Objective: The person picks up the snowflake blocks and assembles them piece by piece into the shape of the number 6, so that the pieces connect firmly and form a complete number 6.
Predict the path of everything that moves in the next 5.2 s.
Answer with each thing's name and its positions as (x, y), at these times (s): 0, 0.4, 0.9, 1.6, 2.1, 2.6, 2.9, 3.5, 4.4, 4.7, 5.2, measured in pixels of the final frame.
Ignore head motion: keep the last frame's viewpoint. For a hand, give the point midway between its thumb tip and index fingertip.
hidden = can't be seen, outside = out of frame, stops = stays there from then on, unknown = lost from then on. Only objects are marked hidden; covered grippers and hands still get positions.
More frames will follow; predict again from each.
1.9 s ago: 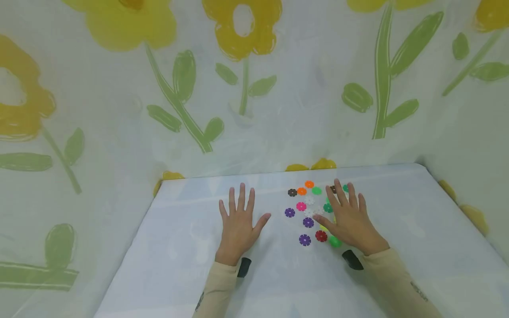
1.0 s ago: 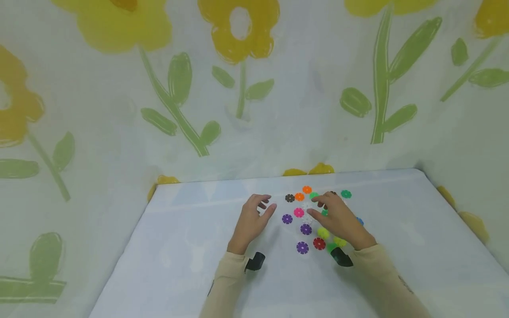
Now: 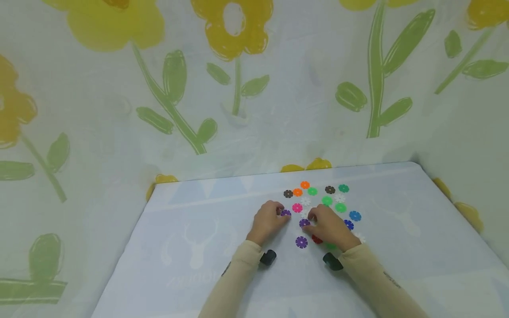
purple snowflake block: (285, 214) (285, 214) (284, 216) (279, 219) stops
purple snowflake block: (305, 223) (304, 224) (302, 226) (299, 222) (289, 218) (284, 217) stops
left hand: (285, 215) (285, 217) (284, 219) (277, 221) (274, 222) (273, 223) (274, 223) stops
right hand: (305, 228) (305, 228) (305, 229) (299, 222) (290, 219) (287, 219) stops

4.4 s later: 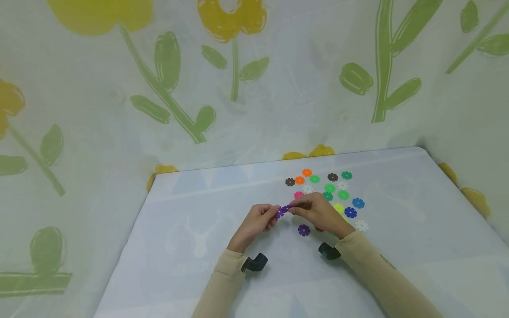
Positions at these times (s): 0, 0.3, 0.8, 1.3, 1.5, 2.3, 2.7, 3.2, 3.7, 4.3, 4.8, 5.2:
purple snowflake block: (286, 208) (287, 208) (285, 208) (285, 205) (285, 204) (295, 195) (287, 205) (285, 206) stops
right hand: (287, 211) (288, 211) (285, 212) (287, 208) (285, 207) (293, 200) (287, 206) (286, 208) (285, 209) (300, 214) (301, 230) (302, 233)

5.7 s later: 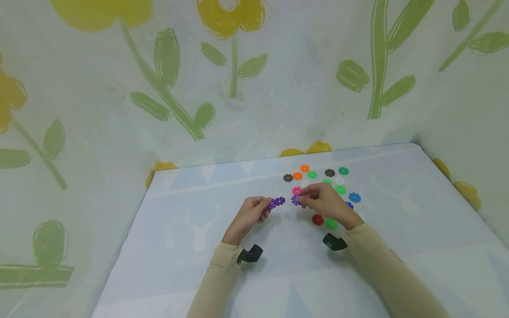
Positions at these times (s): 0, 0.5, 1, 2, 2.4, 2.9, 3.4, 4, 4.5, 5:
purple snowflake block: (297, 201) (293, 197) (291, 199) (289, 199) (291, 196) (292, 198) (293, 199) (292, 201) (291, 197) (288, 192)
right hand: (296, 200) (292, 195) stops

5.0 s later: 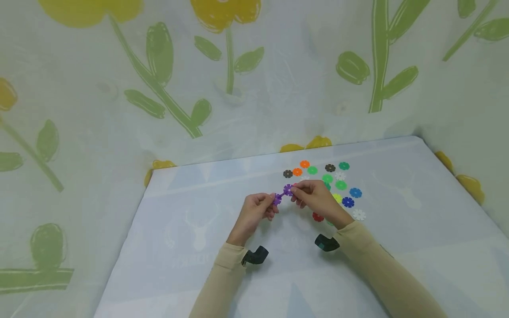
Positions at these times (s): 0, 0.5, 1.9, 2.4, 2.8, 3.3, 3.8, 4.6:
purple snowflake block: (277, 200) (284, 209) (278, 222) stops
purple snowflake block: (282, 195) (286, 202) (278, 214) stops
purple snowflake block: (288, 190) (288, 194) (278, 205) stops
light blue snowflake block: (355, 193) (355, 193) (355, 193) (354, 190) (349, 189) (299, 188) (289, 196) (284, 202)
left hand: (276, 201) (276, 208) stops
right hand: (290, 192) (288, 193) (349, 183) (355, 191) (347, 188) (299, 189) (289, 196) (284, 202)

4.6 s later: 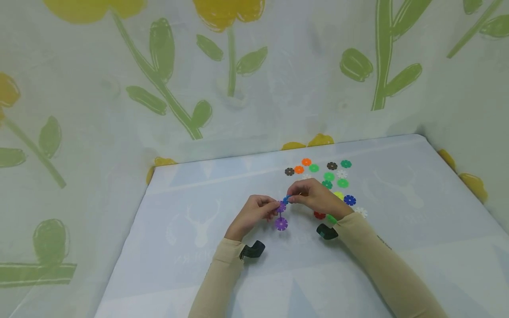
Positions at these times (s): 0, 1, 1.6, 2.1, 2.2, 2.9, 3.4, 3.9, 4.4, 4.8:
dark blue snowflake block: (350, 200) (350, 200) (350, 200) (350, 200) (350, 200) (350, 198) (327, 184) (299, 181) (291, 187) (289, 190)
right hand: (286, 201) (285, 200) (284, 198) (309, 180) (321, 179) (350, 201) (327, 185) (300, 180) (291, 185) (288, 188)

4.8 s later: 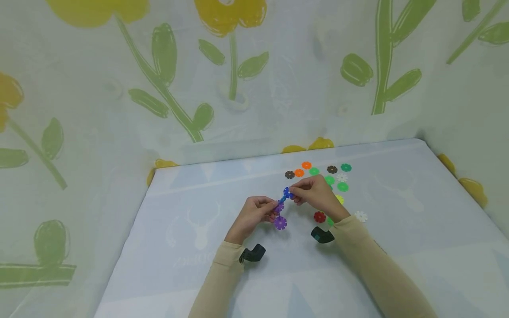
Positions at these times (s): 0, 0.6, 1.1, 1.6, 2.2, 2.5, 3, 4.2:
purple snowflake block: (281, 223) (280, 223) (282, 224) (283, 235) stops
purple snowflake block: (280, 215) (279, 215) (280, 217) (279, 228) stops
purple snowflake block: (279, 207) (278, 206) (279, 208) (274, 220) stops
light blue snowflake block: (282, 200) (282, 200) (282, 201) (279, 206) (275, 212) stops
dark blue snowflake block: (289, 193) (288, 194) (286, 194) (279, 205) stops
yellow snowflake block: (340, 200) (340, 200) (340, 200) (340, 200) (340, 200) (340, 200) (338, 199) (297, 190)
right hand: (288, 191) (287, 191) (286, 191) (277, 203) (321, 176) (336, 183) (335, 198) (296, 189)

